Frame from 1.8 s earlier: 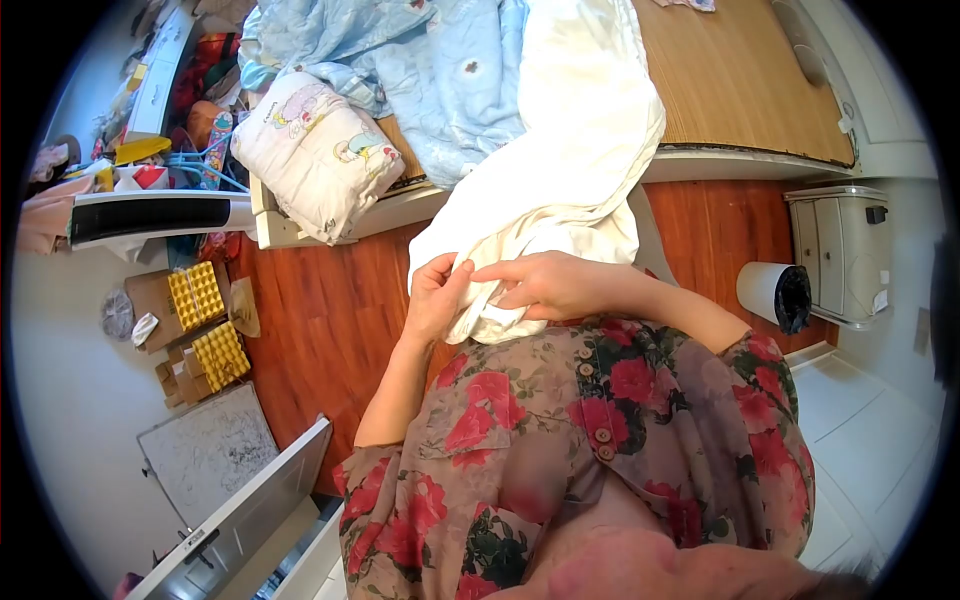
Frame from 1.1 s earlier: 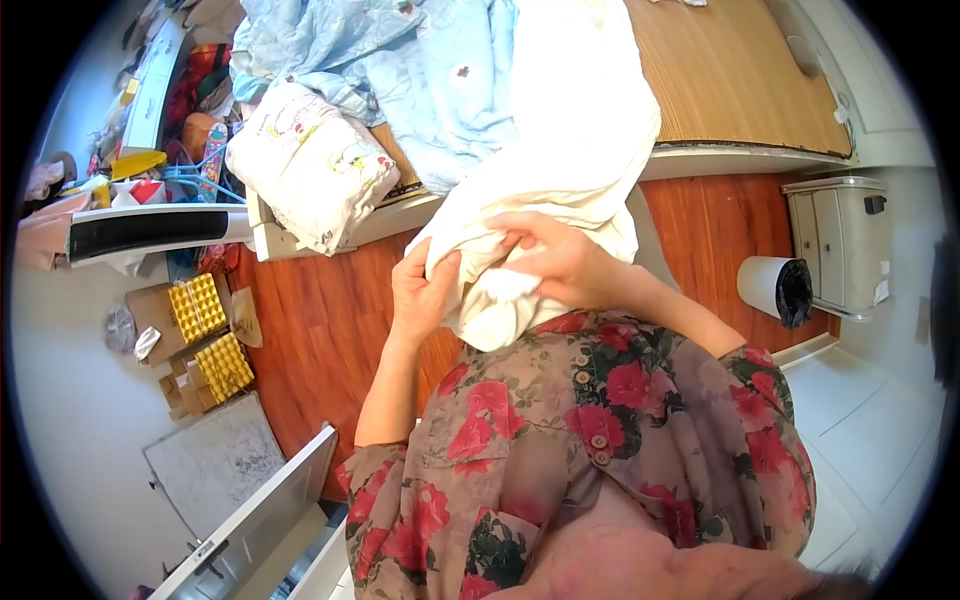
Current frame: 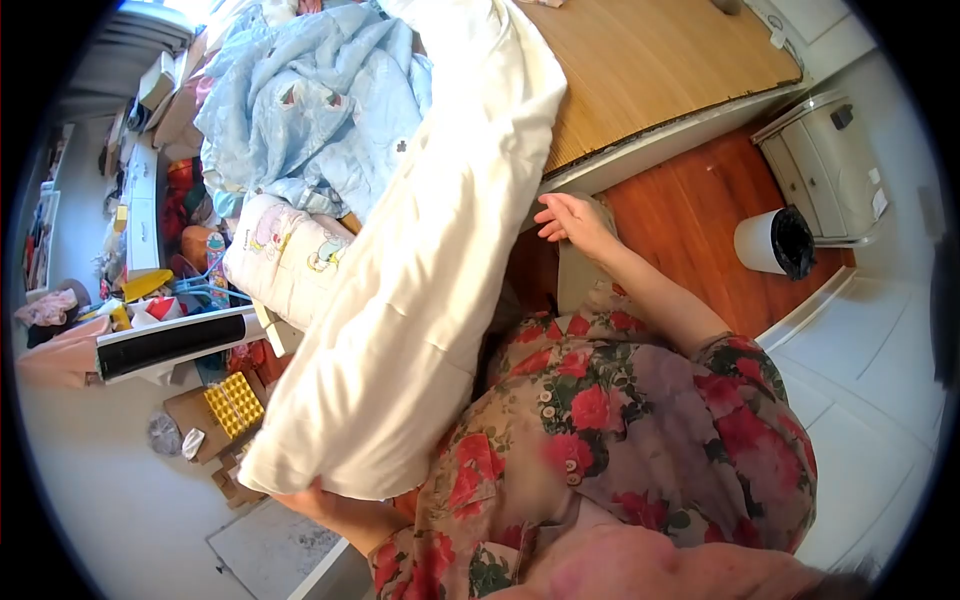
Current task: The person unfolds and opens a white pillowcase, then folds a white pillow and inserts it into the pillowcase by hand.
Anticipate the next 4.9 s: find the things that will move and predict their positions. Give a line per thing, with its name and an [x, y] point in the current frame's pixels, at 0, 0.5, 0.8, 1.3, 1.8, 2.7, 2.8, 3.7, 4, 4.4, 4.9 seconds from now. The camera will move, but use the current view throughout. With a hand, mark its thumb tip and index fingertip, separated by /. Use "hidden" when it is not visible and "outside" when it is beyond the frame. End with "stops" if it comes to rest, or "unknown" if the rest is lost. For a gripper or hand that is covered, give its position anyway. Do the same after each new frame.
white quilt: [442, 232] [530, 243] [532, 237] [524, 237] [529, 260] [516, 282] [528, 279] [519, 208] [522, 239] [504, 272] [508, 268]
left hand: [295, 455]/[254, 438] [521, 487]/[540, 473] [529, 497]/[557, 474] [557, 401]/[578, 362] [438, 298]/[462, 261] [456, 414]/[472, 358] [455, 380]/[480, 351] [432, 291]/[443, 252] [440, 402]/[438, 315] [437, 450]/[437, 347] [445, 483]/[448, 436]
right hand: [548, 200]/[539, 202] [607, 146]/[593, 125] [536, 191]/[535, 187] [622, 388]/[564, 389] [658, 384]/[614, 363] [681, 320]/[659, 275] [704, 308]/[682, 261] [647, 255]/[630, 202] [692, 241]/[685, 197] [684, 297]/[669, 247] [688, 322]/[668, 282]

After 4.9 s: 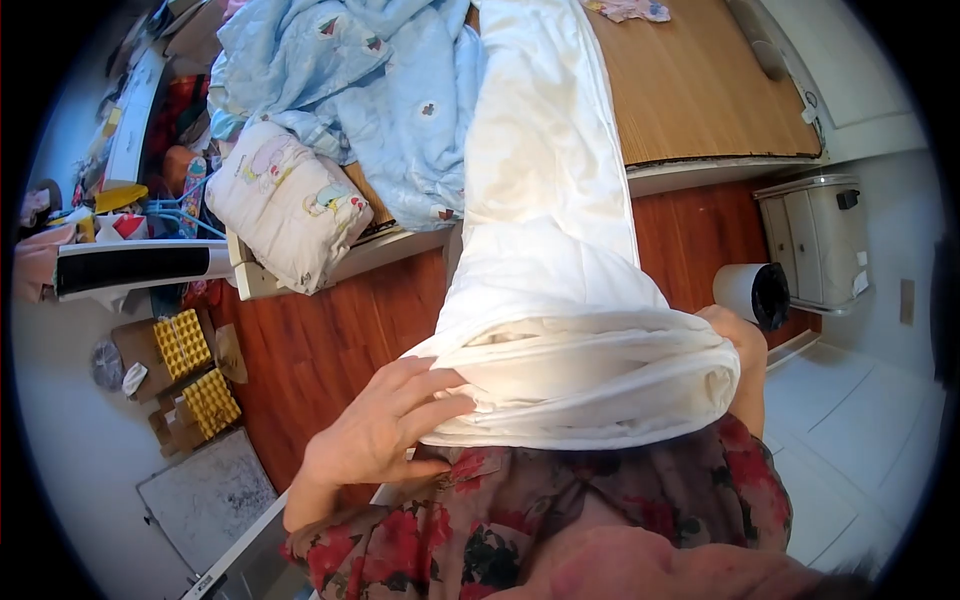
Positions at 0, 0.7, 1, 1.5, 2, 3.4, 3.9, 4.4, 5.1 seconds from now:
white quilt: [550, 255] [565, 228] [556, 212] [558, 205] [552, 214] [551, 198] [553, 201] [555, 173] [576, 147]
left hand: [442, 469]/[459, 419] [462, 329]/[466, 301] [491, 239]/[505, 254] [502, 272]/[495, 249] [493, 319]/[499, 303] [484, 256]/[461, 209] [502, 286]/[505, 260] [489, 251]/[489, 227] [467, 166]/[470, 158]
right hand: [698, 345]/[684, 305] [708, 287]/[694, 248] [644, 260]/[631, 262] [669, 256]/[671, 220] [656, 309]/[654, 264] [595, 254]/[584, 235] [643, 259]/[633, 241] [637, 296]/[641, 245] [696, 212]/[686, 202]

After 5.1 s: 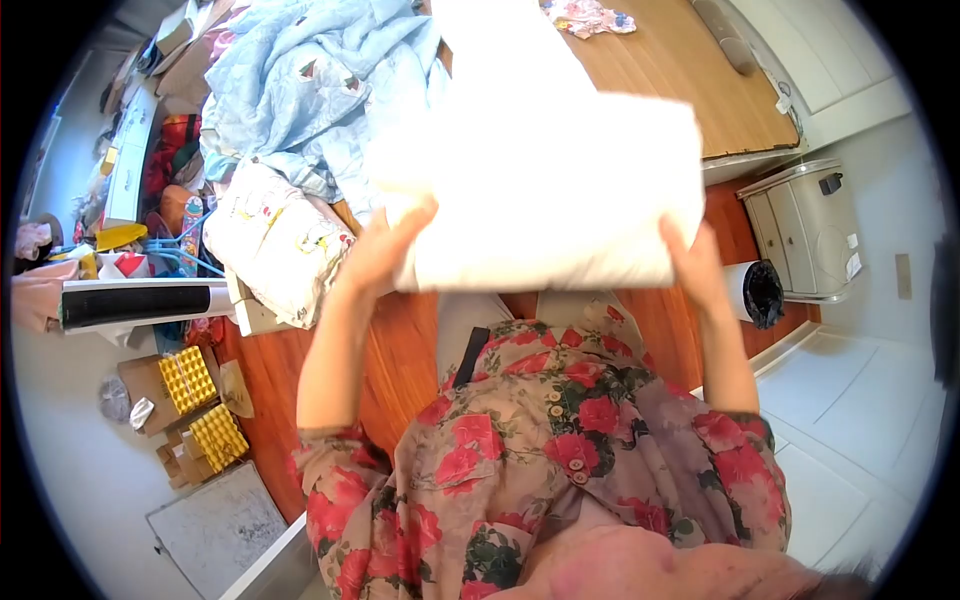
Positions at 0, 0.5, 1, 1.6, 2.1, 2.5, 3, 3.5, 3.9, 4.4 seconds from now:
white quilt: [535, 172] [518, 207] [518, 206] [513, 181] [515, 160] [518, 162] [514, 168] [511, 200] [524, 214] [523, 208]
light blue blanket: [338, 108] [338, 108] [338, 108] [338, 108] [342, 113] [344, 107] [323, 88] [343, 108] stops
left hand: [433, 203]/[439, 193] [464, 287]/[473, 293] [435, 299]/[438, 284] [433, 246]/[424, 248] [460, 222]/[432, 211] [439, 197]/[430, 195] [349, 111]/[326, 91] [452, 205]/[480, 210] [435, 299]/[458, 292] [455, 278]/[455, 262]
right hand: [661, 221]/[652, 212] [604, 264]/[625, 222] [560, 331]/[528, 281] [593, 272]/[582, 252] [592, 275]/[580, 250] [591, 275]/[577, 249] [589, 275]/[577, 252] [587, 300]/[563, 287] [577, 230]/[561, 216] [640, 272]/[621, 230]

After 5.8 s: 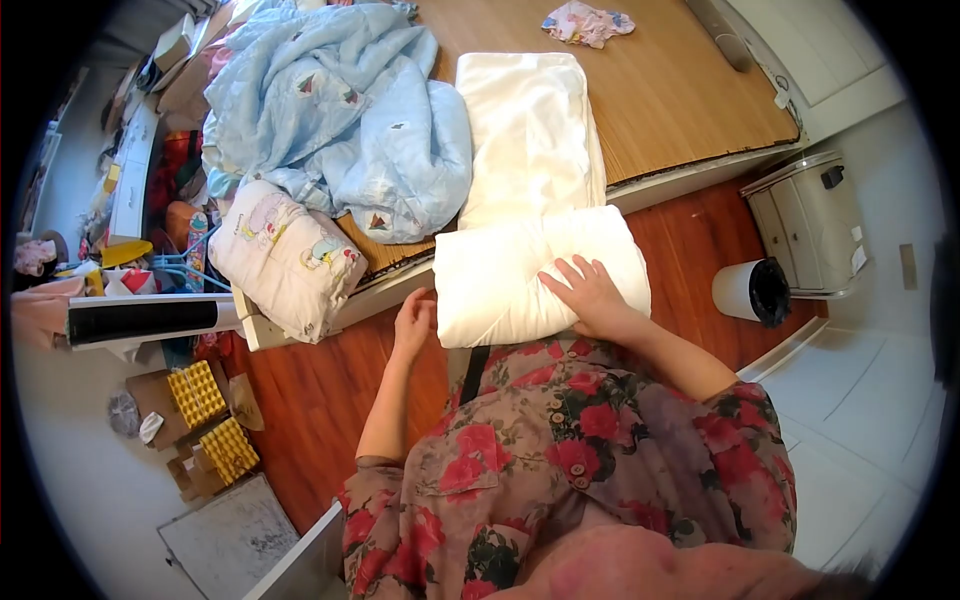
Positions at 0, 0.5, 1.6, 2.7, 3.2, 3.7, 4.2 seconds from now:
white quilt: [535, 232] [532, 238] [546, 243] [562, 231] [561, 223] [548, 220] [549, 233]
left hand: [434, 305]/[421, 286] [481, 310]/[420, 243] [459, 232]/[462, 236] [486, 207]/[478, 203] [473, 182]/[469, 182] [475, 241]/[473, 228] [497, 274]/[485, 263]
right hand: [576, 319]/[546, 276] [599, 279]/[579, 273] [572, 276]/[569, 231] [587, 270]/[589, 225] [586, 265]/[588, 221] [551, 217]/[547, 196] [526, 228]/[535, 220]

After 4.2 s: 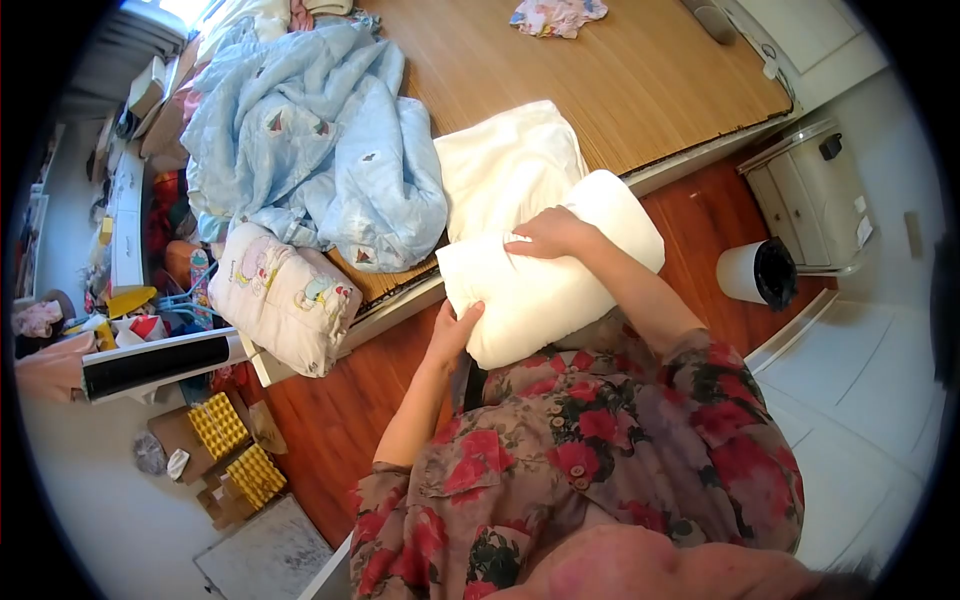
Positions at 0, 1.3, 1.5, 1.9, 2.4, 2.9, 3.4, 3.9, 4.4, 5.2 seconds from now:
white quilt: [533, 252] [512, 225] [510, 225] [521, 232] [538, 270] [551, 302] [550, 316] [561, 277] [552, 286] [553, 266]
left hand: [482, 303]/[472, 290] [555, 247]/[528, 208] [553, 242]/[523, 202] [549, 250]/[525, 207] [601, 305]/[602, 277] [621, 355]/[629, 331] [621, 365]/[630, 343] [584, 318]/[587, 294] [581, 334]/[583, 324] [546, 239]/[518, 223]
right hand: [508, 252]/[519, 238] [496, 152]/[495, 115] [496, 156]/[496, 120] [517, 162]/[508, 152] [567, 255]/[533, 245] [543, 285]/[517, 277] [550, 295]/[546, 292] [594, 258]/[607, 265] [561, 291]/[551, 274] [628, 231]/[617, 223]

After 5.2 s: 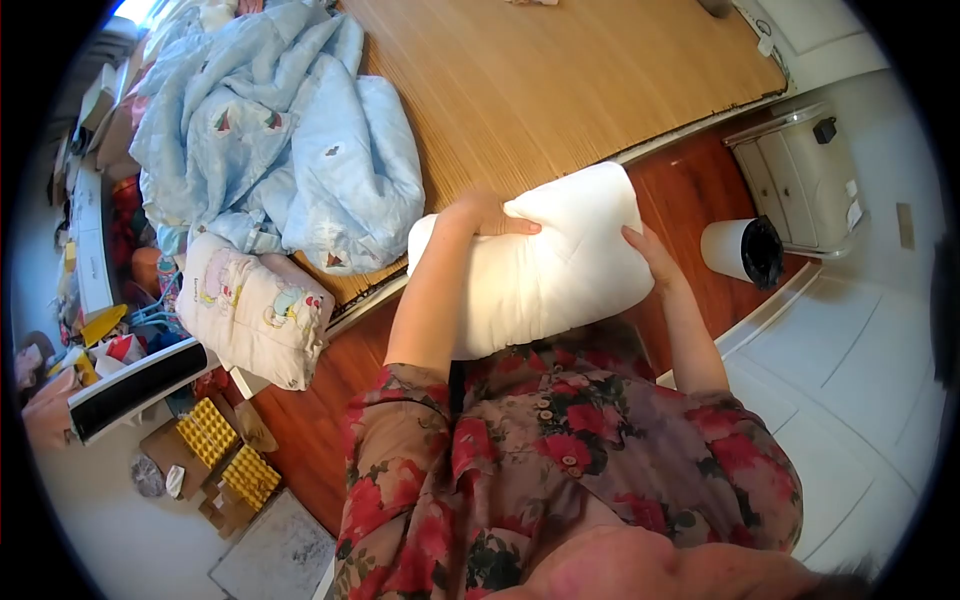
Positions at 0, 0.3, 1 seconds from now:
left hand: [533, 239]/[499, 216] [482, 206]/[450, 183] [439, 255]/[467, 251]
right hand: [624, 230]/[609, 216] [610, 212]/[596, 212] [652, 254]/[627, 237]

